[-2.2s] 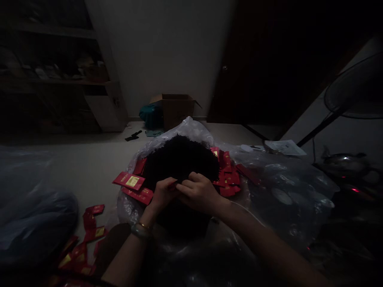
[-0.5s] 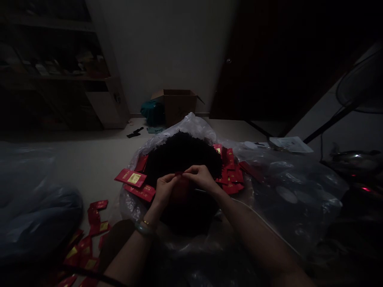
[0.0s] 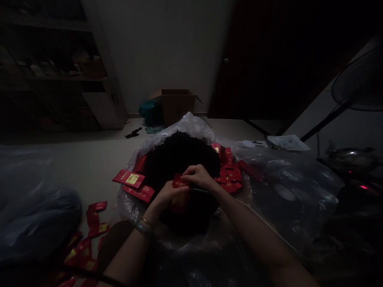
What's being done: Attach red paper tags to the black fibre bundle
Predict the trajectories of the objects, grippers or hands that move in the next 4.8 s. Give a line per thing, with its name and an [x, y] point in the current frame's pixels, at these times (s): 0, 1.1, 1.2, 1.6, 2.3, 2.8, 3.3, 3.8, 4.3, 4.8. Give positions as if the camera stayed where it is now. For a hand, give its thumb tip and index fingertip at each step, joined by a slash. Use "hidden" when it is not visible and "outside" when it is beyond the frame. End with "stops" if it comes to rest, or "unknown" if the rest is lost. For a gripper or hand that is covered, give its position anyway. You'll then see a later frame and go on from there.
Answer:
red foil packet with gold label: [180, 192] [180, 189] [179, 190] [181, 190] [184, 187] [185, 193] [184, 198] [182, 195] [182, 197] [183, 191]
black corded heat-sealing iron: [202, 191] [196, 182] [195, 182] [196, 182] [200, 178] [196, 178] [197, 181] [204, 188] [205, 194] [205, 194]
left hand: [188, 186]/[187, 184] [192, 188]/[188, 190] [192, 189]/[188, 191] [193, 191]/[190, 189] [190, 200]/[188, 194] [193, 199]/[190, 195] [188, 185]/[187, 185] [183, 179]/[182, 180] [181, 177]/[183, 180] [180, 176]/[179, 173]
right hand: [180, 178]/[181, 178] [185, 188]/[179, 178] [184, 187]/[179, 179] [186, 184]/[181, 178] [189, 179]/[186, 174] [187, 180]/[183, 174] [186, 183]/[183, 178] [202, 186]/[199, 179] [187, 180]/[185, 182] [188, 178]/[188, 180]

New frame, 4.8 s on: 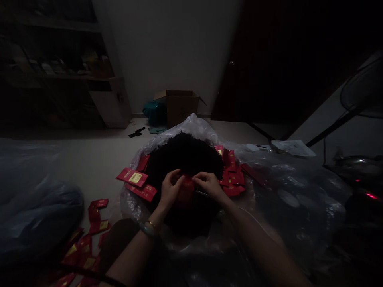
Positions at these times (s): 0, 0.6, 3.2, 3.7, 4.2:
red foil packet with gold label: [142, 191] [142, 191] [139, 191] [144, 185] [183, 171]
left hand: [183, 177]/[182, 174] [182, 181]/[183, 176] [190, 198]/[192, 192] unknown
right hand: [192, 179]/[192, 181] [193, 180]/[195, 169] [149, 195]/[147, 192] [154, 188]/[153, 190] [196, 168]/[195, 168]

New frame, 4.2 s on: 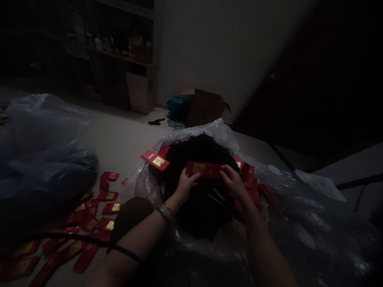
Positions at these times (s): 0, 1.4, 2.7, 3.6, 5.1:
red foil packet with gold label: [203, 170] [205, 182] [190, 179] stops
right hand: [218, 171]/[216, 171] [203, 183]/[199, 183] [194, 191]/[194, 165] [205, 174]/[203, 166] [198, 170]/[195, 164]

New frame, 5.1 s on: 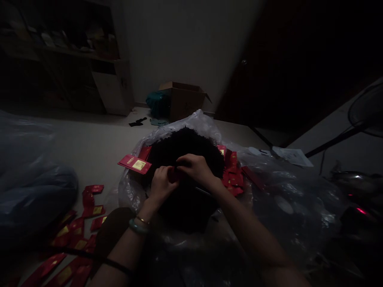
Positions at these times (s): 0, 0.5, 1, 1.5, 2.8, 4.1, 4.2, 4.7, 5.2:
red foil packet with gold label: [174, 175] [173, 176] [175, 177] [175, 176] [179, 184] [176, 184] [177, 184] [182, 178] [182, 182]
left hand: [175, 178]/[173, 170] [178, 178]/[172, 169] [178, 180]/[174, 174] [175, 185]/[175, 175] [191, 186]/[186, 181] [173, 167]/[172, 170] [174, 167]/[173, 171] [181, 171]/[178, 168] [183, 173]/[181, 172]
right hand: [179, 168]/[175, 162] [180, 181]/[178, 174] [187, 168]/[185, 166] [176, 180]/[176, 179] [181, 173]/[187, 179] [178, 172]/[179, 167] [179, 172]/[180, 167] [186, 170]/[187, 173] [188, 173]/[188, 173]

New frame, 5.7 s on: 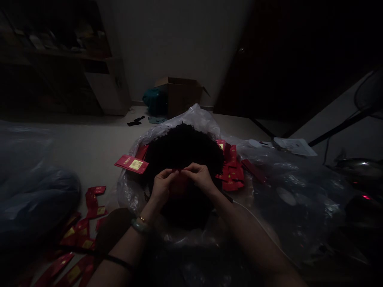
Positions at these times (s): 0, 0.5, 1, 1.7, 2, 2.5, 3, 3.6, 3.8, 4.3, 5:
red foil packet with gold label: [179, 183] [179, 192] [182, 193] [183, 179] [184, 180] [183, 179] [183, 181] [187, 191] [188, 193] [184, 194] [182, 187]
left hand: [178, 172]/[176, 172] [182, 174]/[180, 175] [188, 180]/[184, 180] [183, 179]/[184, 176] [182, 182]/[184, 178] [180, 181]/[177, 182] [182, 180]/[181, 181] [184, 177]/[182, 177] [184, 176]/[183, 176] [192, 182]/[192, 183] [190, 180]/[191, 176]
right hand: [181, 171]/[183, 173] [181, 176]/[182, 176] [183, 176]/[183, 178] [186, 178]/[184, 178] [187, 180]/[184, 178] [188, 182]/[186, 182] [187, 182]/[183, 181] [185, 177]/[184, 176] [185, 176]/[185, 176] [184, 175]/[184, 176] [202, 191]/[201, 179]

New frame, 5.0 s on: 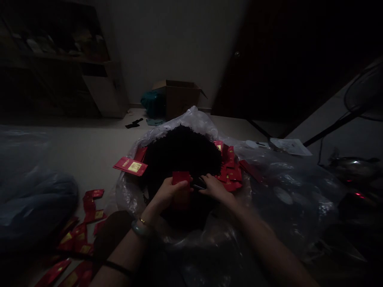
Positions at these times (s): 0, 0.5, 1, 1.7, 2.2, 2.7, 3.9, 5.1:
red foil packet with gold label: [181, 189] [183, 191] [181, 197] [183, 199] [183, 198] [184, 198] [184, 188] [185, 196]
black corded heat-sealing iron: [205, 187] [203, 177] [196, 181] [197, 180] [198, 179] [199, 178] [204, 171] hidden
left hand: [189, 181]/[189, 178] [192, 185]/[191, 185] [194, 190]/[192, 186] [194, 196]/[192, 187] [195, 194]/[191, 189] [194, 193]/[191, 189] [189, 186]/[188, 183] [179, 173]/[180, 180]
right hand: [201, 192]/[200, 180] [195, 182]/[188, 168] [186, 182]/[181, 179] [187, 182]/[181, 179] [187, 180]/[184, 176] [189, 179]/[184, 175] [195, 171]/[191, 165] [186, 176]/[188, 177]

